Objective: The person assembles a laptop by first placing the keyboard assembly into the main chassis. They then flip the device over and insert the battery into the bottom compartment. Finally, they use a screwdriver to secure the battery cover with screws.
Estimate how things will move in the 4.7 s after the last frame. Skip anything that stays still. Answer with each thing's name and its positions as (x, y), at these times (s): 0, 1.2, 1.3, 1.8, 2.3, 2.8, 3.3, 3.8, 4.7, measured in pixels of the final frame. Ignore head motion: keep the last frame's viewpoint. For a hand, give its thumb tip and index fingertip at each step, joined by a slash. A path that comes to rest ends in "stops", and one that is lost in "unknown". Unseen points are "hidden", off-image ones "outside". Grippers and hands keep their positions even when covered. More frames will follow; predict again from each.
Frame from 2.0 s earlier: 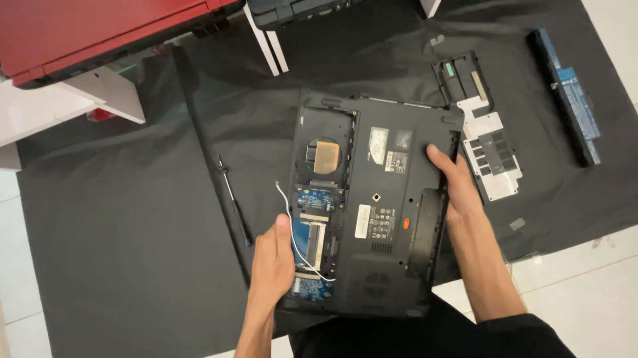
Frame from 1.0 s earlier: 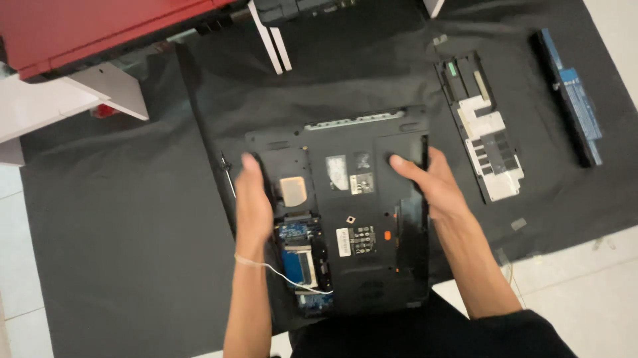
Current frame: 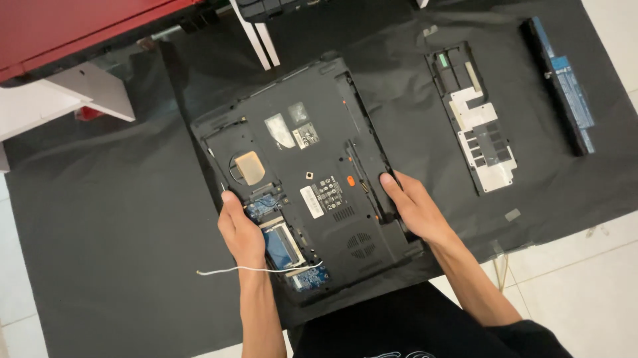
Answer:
black laptop: (307, 181) (236, 215) (248, 203) (291, 180) (305, 193) (273, 179) (353, 225) (317, 160) (314, 142)
left hand: (228, 197)/(251, 196) (212, 225)/(220, 213) (194, 236)/(207, 205) (201, 228)/(225, 217) (206, 200)/(217, 178) (191, 249)/(195, 225) (244, 246)/(266, 240) (238, 207)/(231, 204) (258, 201)/(236, 186)
right hand: (386, 177)/(371, 180) (397, 266)/(384, 238) (396, 242)/(376, 212) (378, 165)/(368, 148) (367, 122)/(347, 138) (400, 146)/(377, 150) (444, 145)/(424, 150) (398, 126)/(396, 95) (398, 158)/(391, 123)

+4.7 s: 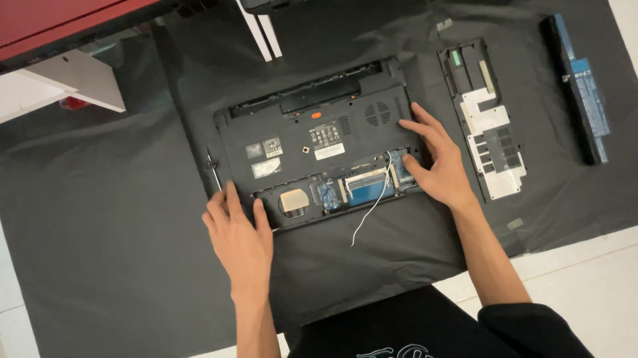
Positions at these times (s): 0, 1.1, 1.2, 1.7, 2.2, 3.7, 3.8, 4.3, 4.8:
thin white cable: (377, 202) (395, 170) (394, 170) (391, 161) (336, 131) (332, 129) (331, 130) (388, 162) (378, 162)
left hand: (258, 204)/(234, 188) (387, 189)/(383, 188) (383, 186)/(380, 184) (382, 161)/(389, 155) (387, 160)/(390, 152) (391, 154)/(396, 147) (393, 154)/(396, 149) (387, 154)/(388, 153) (375, 155)/(369, 158)
right hand: (406, 160)/(401, 123) (405, 163)/(407, 156) (406, 164)/(407, 157) (408, 162)/(406, 153) (408, 159)/(407, 155) (423, 159)/(404, 155) (425, 160)/(406, 156) (423, 159)/(408, 153) (404, 164)/(396, 159)

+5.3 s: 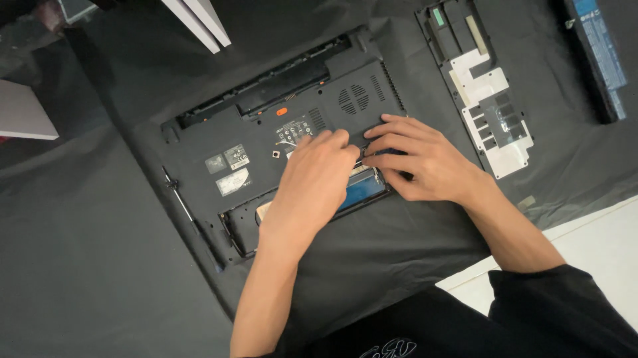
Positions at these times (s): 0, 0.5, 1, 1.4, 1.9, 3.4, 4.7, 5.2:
thin white cable: (359, 162) (367, 159) (305, 144) (343, 165) (337, 169) (335, 170) stops
left hand: (340, 170)/(350, 164) (347, 166)/(354, 158) (343, 175)/(356, 163) (319, 175)/(327, 176) (316, 171)/(316, 178) (312, 173)/(322, 159) (317, 170)/(326, 156) (310, 171)/(318, 167)
right hand: (384, 167)/(369, 163) (386, 169)/(371, 166) (385, 168)/(374, 164) (384, 170)/(362, 165) (375, 178)/(349, 174) (373, 181)/(341, 173) stops

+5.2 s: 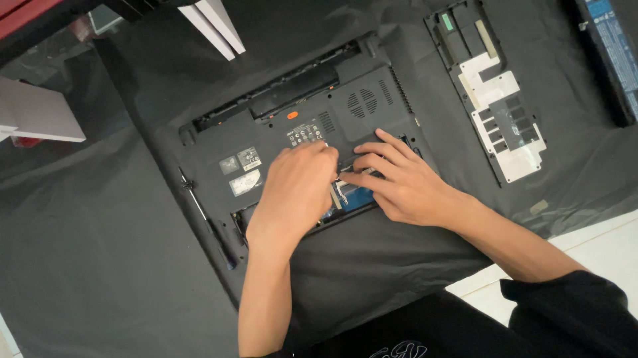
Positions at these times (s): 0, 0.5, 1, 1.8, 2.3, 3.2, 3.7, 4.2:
thin white cable: (339, 177) (344, 177) (346, 177) (322, 186) (323, 185) (333, 179) (326, 183) (321, 188)
left hand: (318, 176)/(326, 172) (328, 172)/(337, 157) (330, 178)/(341, 161) (303, 189)/(303, 185) (308, 188)/(311, 172) (323, 176)/(325, 171) (313, 194)/(314, 189) (321, 219)/(321, 209)
right hand: (379, 187)/(346, 178) (380, 187)/(351, 181) (380, 188)/(350, 182) (370, 199)/(335, 187) (363, 208)/(327, 188) (359, 210)/(328, 188) (358, 205)/(326, 186) (353, 213)/(323, 195)

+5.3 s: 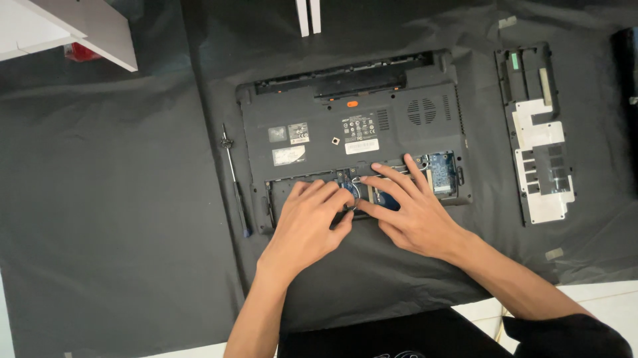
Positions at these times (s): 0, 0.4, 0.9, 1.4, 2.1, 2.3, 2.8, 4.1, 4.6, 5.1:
left hand: (351, 214)/(343, 209) (351, 212)/(347, 207) (351, 214)/(349, 209) (348, 212)/(346, 206) (346, 221)/(350, 204) (353, 216)/(352, 194) (341, 203)/(343, 194) (341, 208)/(349, 198) (332, 203)/(339, 190) (340, 204)/(351, 188)
right hand: (382, 221)/(358, 204) (383, 221)/(359, 206) (388, 211)/(363, 209) (389, 213)/(360, 209) (391, 213)/(360, 207) (389, 214)/(361, 208) (388, 213)/(360, 208) (384, 216)/(357, 191) (384, 215)/(358, 194) (382, 211)/(359, 186)

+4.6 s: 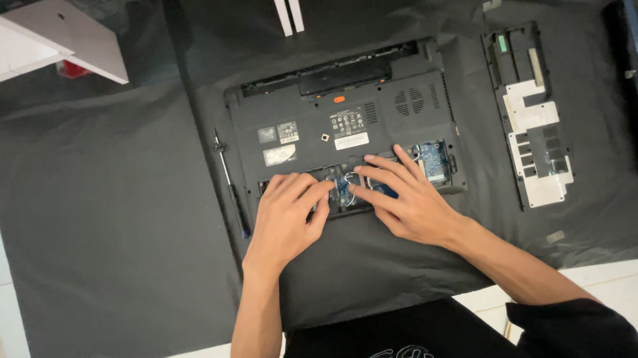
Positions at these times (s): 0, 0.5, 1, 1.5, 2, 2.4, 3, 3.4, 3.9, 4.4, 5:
black and silver cover panel: (526, 115) (526, 115) (526, 115) (526, 115) (526, 115) (526, 115) (526, 115) (526, 115) (526, 115) (526, 115) (544, 102)
left hand: (325, 198)/(331, 184) (334, 198)/(344, 182) (345, 195)/(350, 178) (341, 194)/(341, 184) (347, 190)/(341, 189) (345, 187)/(339, 187) (337, 189)/(330, 183) (323, 182)/(325, 177) (289, 174)/(295, 167) (259, 157)/(263, 154) (267, 159)/(266, 156)
right hand: (380, 207)/(351, 187) (378, 203)/(352, 179) (379, 206)/(354, 188) (377, 202)/(353, 181) (378, 201)/(351, 177) (377, 202)/(349, 178) (378, 202)/(348, 180) (379, 200)/(352, 181) (416, 165)/(404, 161) (508, 115)/(585, 64) (572, 95)/(582, 83)

